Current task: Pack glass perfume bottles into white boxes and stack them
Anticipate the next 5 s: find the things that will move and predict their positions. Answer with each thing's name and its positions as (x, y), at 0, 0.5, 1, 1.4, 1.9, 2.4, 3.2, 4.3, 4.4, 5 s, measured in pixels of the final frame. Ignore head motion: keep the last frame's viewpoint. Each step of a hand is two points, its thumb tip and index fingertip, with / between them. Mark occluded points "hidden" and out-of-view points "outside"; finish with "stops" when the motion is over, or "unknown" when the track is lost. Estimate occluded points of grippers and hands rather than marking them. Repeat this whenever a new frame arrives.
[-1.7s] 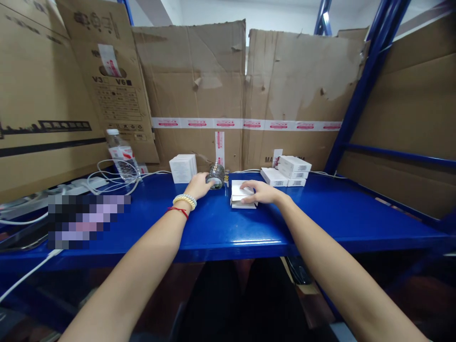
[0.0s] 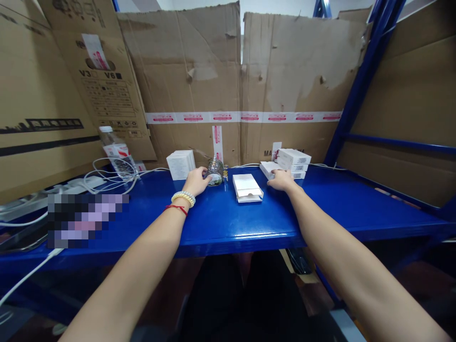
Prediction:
white box with green picture: (270, 169) (268, 171) (266, 172) (268, 172) (269, 172) (266, 174) (265, 174) (254, 154) (254, 154) (252, 160)
left hand: (211, 176)/(208, 171) (211, 178)/(209, 171) (211, 177)/(208, 171) (211, 176)/(206, 168) (212, 176)/(209, 167) (213, 176)/(210, 167) (213, 177)/(211, 168) (243, 172)/(250, 155) (244, 173)/(249, 157) (239, 171)/(243, 158)
right hand: (269, 183)/(271, 174) (265, 179)/(272, 172) (265, 179)/(273, 173) (265, 181)/(280, 171) (266, 180)/(278, 171) (264, 181)/(274, 172) (262, 182)/(274, 173) (253, 165)/(262, 160) (251, 166)/(260, 159) (259, 156)/(260, 152)

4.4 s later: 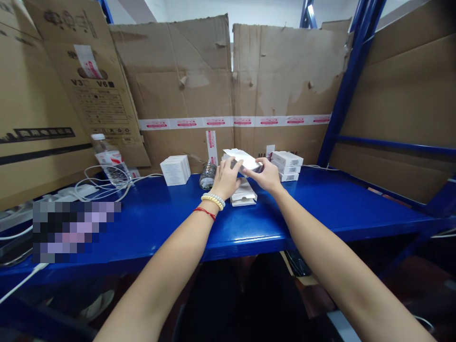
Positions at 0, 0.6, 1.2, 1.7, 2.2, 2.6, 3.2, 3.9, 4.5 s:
white box with green picture: (242, 160) (243, 163) (244, 166) (246, 168) (247, 172) (245, 160) (251, 161) (249, 156) (250, 155)
left hand: (237, 177)/(242, 161) (233, 175)/(237, 162) (238, 179)/(241, 163) (240, 180)/(243, 171) (240, 183)/(246, 171) (239, 171)/(235, 163) (239, 175)/(232, 164) (240, 174)/(235, 159) (236, 175)/(235, 159)
right hand: (244, 170)/(254, 162) (251, 159)/(253, 155) (249, 161)/(248, 156) (245, 166)/(248, 162) (248, 164)/(248, 163) (253, 158)/(264, 156) (250, 161)/(256, 159) (247, 168)/(253, 154) (247, 166)/(252, 157)

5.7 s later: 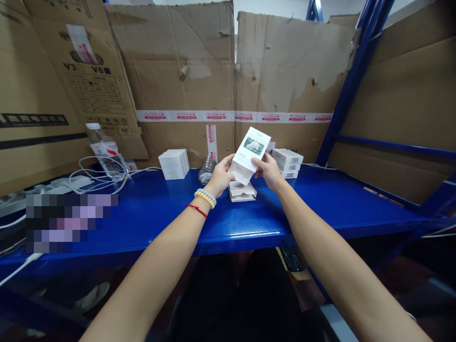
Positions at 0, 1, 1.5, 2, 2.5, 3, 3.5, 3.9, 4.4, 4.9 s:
white box with green picture: (251, 152) (247, 154) (245, 156) (244, 158) (242, 157) (241, 157) (243, 161) (241, 160) stops
left hand: (236, 180)/(238, 154) (238, 180)/(236, 155) (240, 179)/(238, 155) (240, 180)/(239, 156) (241, 171)/(238, 158) (234, 170)/(236, 164) (233, 162)/(237, 172) (234, 170)/(232, 168) (231, 169)/(229, 168) (230, 169)/(228, 167)
right hand: (251, 158)/(254, 153) (250, 157)/(249, 159) (243, 164)/(244, 162) (249, 175)/(244, 165) (250, 175)/(241, 164) (252, 176)/(241, 163) (247, 170)/(245, 170) (247, 169)/(243, 165) stops

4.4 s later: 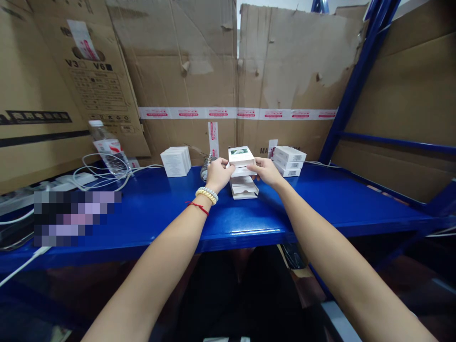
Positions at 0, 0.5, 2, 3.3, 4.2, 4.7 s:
white box with green picture: (241, 158) (241, 157) (240, 165) (243, 168) (248, 155) (248, 157)
left hand: (232, 167)/(230, 165) (232, 166)/(230, 164) (237, 161)/(238, 173) (238, 159)/(233, 173) (228, 153)/(224, 151) (227, 156)/(221, 151)
right hand: (247, 167)/(243, 163) (248, 168)/(243, 163) (245, 170)/(241, 154) (252, 163)/(249, 164) (264, 152)/(264, 152) (264, 152)/(266, 149)

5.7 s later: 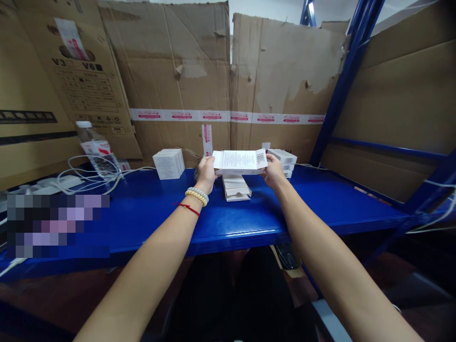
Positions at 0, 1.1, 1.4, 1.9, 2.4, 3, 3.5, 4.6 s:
left hand: (214, 158)/(214, 157) (219, 154)/(224, 154) (221, 154)/(224, 155) (217, 156)/(222, 158) (229, 165)/(229, 163) (230, 166)/(229, 163) (232, 165)/(231, 164) unknown

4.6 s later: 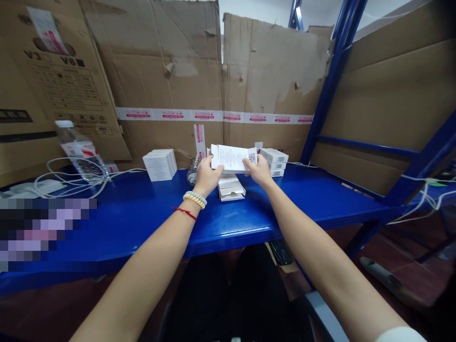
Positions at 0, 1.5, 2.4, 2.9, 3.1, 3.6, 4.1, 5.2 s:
white box with green picture: (234, 159) (235, 157) (234, 158) (240, 161) (242, 163) (244, 160) (226, 147) (212, 147)
right hand: (242, 159)/(248, 160) (245, 156)/(255, 155) (245, 161)/(248, 158) (256, 148)/(244, 158) (249, 154)/(240, 158) (249, 159)/(242, 155) (239, 160)/(254, 143) (233, 166)/(235, 162)

